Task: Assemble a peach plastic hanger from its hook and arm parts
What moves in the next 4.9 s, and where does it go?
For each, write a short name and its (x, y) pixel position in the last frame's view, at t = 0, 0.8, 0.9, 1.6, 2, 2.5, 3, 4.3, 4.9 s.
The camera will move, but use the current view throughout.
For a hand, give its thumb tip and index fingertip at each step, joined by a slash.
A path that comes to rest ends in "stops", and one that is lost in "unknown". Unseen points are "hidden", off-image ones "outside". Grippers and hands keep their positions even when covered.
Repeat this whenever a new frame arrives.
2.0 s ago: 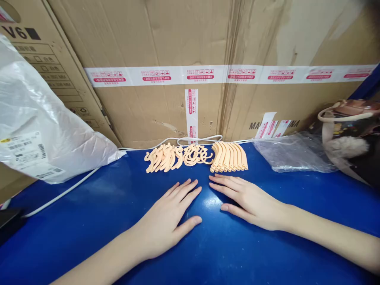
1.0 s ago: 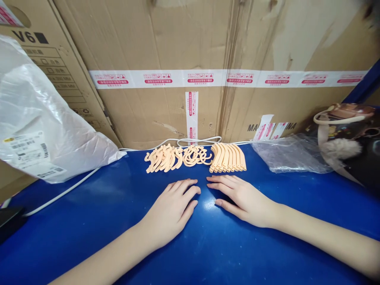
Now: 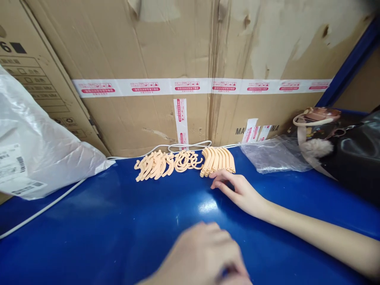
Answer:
long peach hanger arm: hidden hidden hidden hidden hidden (234, 160) (216, 185) (206, 239) (208, 239)
long peach hanger arm: hidden hidden hidden hidden hidden (231, 160) (217, 180) (208, 230) (207, 230)
left hand: (242, 264)/(219, 261) (189, 205)/(185, 183) (189, 204)/(185, 183) (189, 205)/(184, 182) (189, 205)/(185, 182) (189, 205)/(184, 182) (199, 203)/(194, 178) (190, 248)/(186, 241) (144, 166)/(133, 178)
right hand: (215, 183)/(209, 181) (209, 204)/(199, 193) (209, 204)/(199, 193) (210, 205)/(199, 193) (226, 156)/(227, 151) (229, 156)/(232, 154) (224, 191)/(213, 179) (220, 259)/(234, 233) (220, 221)/(225, 222)

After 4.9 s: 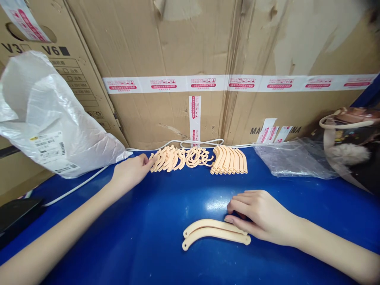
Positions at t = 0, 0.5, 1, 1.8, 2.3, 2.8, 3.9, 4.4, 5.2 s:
small notched peach hanger piece: hidden (148, 155) (184, 181) (184, 191) (186, 188) stops
small notched peach hanger piece: hidden hidden hidden hidden hidden (157, 159) (185, 194) (186, 201) (184, 193)
left hand: (158, 158)/(148, 168) (152, 153)/(148, 158) (184, 183)/(176, 194) (177, 189)/(173, 192) (158, 164)/(155, 165) (157, 164)/(155, 165) (178, 198)/(177, 204) (181, 204)/(189, 193) (183, 202)/(193, 190)
right hand: (228, 217)/(233, 220) (229, 213)/(231, 217) (229, 208)/(230, 214) (228, 210)/(225, 214) (228, 211)/(224, 214) (227, 211)/(223, 213) stops

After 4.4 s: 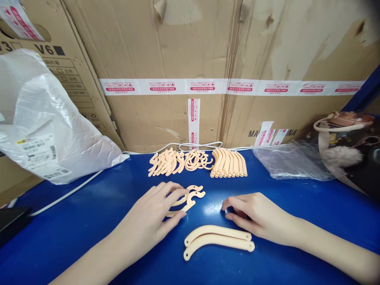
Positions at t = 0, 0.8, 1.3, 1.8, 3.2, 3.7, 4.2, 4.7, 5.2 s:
small notched peach hanger piece: (187, 206) (184, 198) (188, 195) (190, 195) (190, 197) stops
peach plastic hanger hook: hidden hidden hidden hidden (192, 160) (205, 181) (227, 193) (234, 197) (227, 194)
left hand: (182, 209)/(190, 198) (184, 207)/(194, 194) (185, 210)/(195, 194) (192, 216)/(198, 191) (183, 201)/(185, 205) (195, 214)/(202, 194) (192, 213)/(203, 197) (189, 214)/(205, 199) (186, 214)/(205, 199)
right hand: (229, 214)/(225, 216) (229, 215)/(225, 216) (226, 211)/(224, 213) (199, 164)/(200, 163) (187, 161)/(189, 156) (212, 193)/(216, 195) (232, 180)/(229, 185) (229, 186)/(222, 185) (228, 185)/(224, 188)

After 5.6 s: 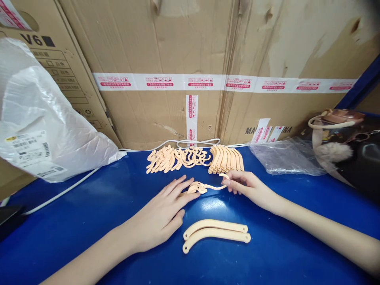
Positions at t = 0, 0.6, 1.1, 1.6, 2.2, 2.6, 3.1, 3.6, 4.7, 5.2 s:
peach plastic hanger hook: (221, 187) (231, 192) (231, 193) (228, 193) (226, 195) stops
left hand: (182, 209)/(202, 195) (182, 200)/(189, 186) (187, 207)/(190, 185) stops
right hand: (224, 180)/(228, 189) (224, 182)/(226, 184) (222, 184)/(221, 183) (223, 186)/(222, 185) (226, 186)/(224, 186) (230, 193)/(220, 189) stops

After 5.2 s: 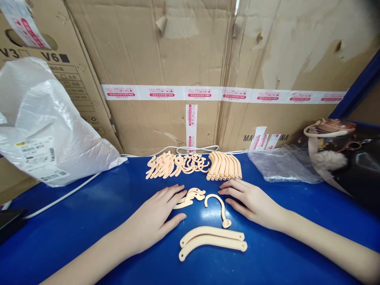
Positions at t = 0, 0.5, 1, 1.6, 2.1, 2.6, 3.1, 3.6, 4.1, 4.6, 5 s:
long peach hanger arm: (212, 241) (212, 241) (212, 241) (212, 241) (212, 241) (218, 253) (206, 236) (177, 212) (175, 208) (177, 208) (180, 211)
peach plastic hanger hook: (221, 203) (221, 203) (221, 203) (221, 203) (221, 203) (228, 198) (226, 195) (234, 180) (213, 185) (214, 179) (212, 182)
left hand: (185, 215)/(188, 192) (185, 215)/(189, 193) (185, 214)/(188, 193) (185, 214)/(189, 193) (185, 213)/(191, 186) (193, 243)/(191, 246) (193, 217)/(188, 219) (189, 200)/(181, 225) (198, 210)/(193, 212) (195, 209)/(197, 202) (197, 214)/(202, 203)
right hand: (229, 199)/(220, 196) (229, 199)/(219, 196) (230, 200)/(219, 196) (230, 200)/(219, 196) (229, 207)/(219, 203) (228, 207)/(227, 203) (230, 197)/(230, 195) (232, 185)/(234, 188) (210, 188)/(210, 184) (211, 185)/(212, 179) (210, 190)/(207, 177)

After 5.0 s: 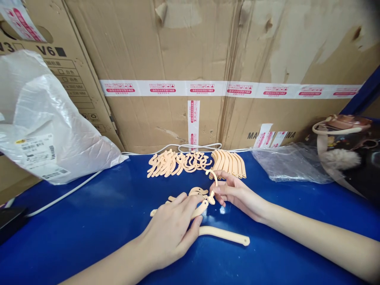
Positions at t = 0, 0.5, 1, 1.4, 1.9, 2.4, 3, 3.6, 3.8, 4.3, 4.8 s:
long peach hanger arm: (182, 211) (186, 209) (184, 210) (182, 210) (180, 212) (180, 211) (180, 211) (177, 211) (174, 212) (175, 219) (177, 216)
long peach hanger arm: (217, 232) (217, 232) (217, 232) (217, 232) (217, 232) (217, 232) (217, 232) (217, 232) (217, 232) (217, 220) (222, 212)
peach plastic hanger hook: (215, 182) (213, 183) (214, 183) (214, 184) (216, 183) (215, 184) (216, 184) (217, 186) (217, 188) (181, 181) (193, 178)
left hand: (199, 215)/(205, 203) (202, 215)/(210, 201) (202, 216)/(214, 200) (201, 215)/(212, 202) (200, 216)/(209, 200) (199, 216)/(209, 200) (201, 216)/(210, 199) (199, 211)/(204, 199) (198, 210)/(199, 209) (201, 197)/(195, 202) (196, 191)/(200, 185)
right hand: (213, 190)/(210, 177) (213, 192)/(206, 175) (213, 193)/(206, 176) (212, 192)/(207, 174) (212, 189)/(207, 171) (211, 191)/(207, 173) (212, 191)/(207, 171) (211, 194)/(210, 175) (209, 201)/(210, 177) (206, 220)/(203, 222) (209, 212)/(212, 219)

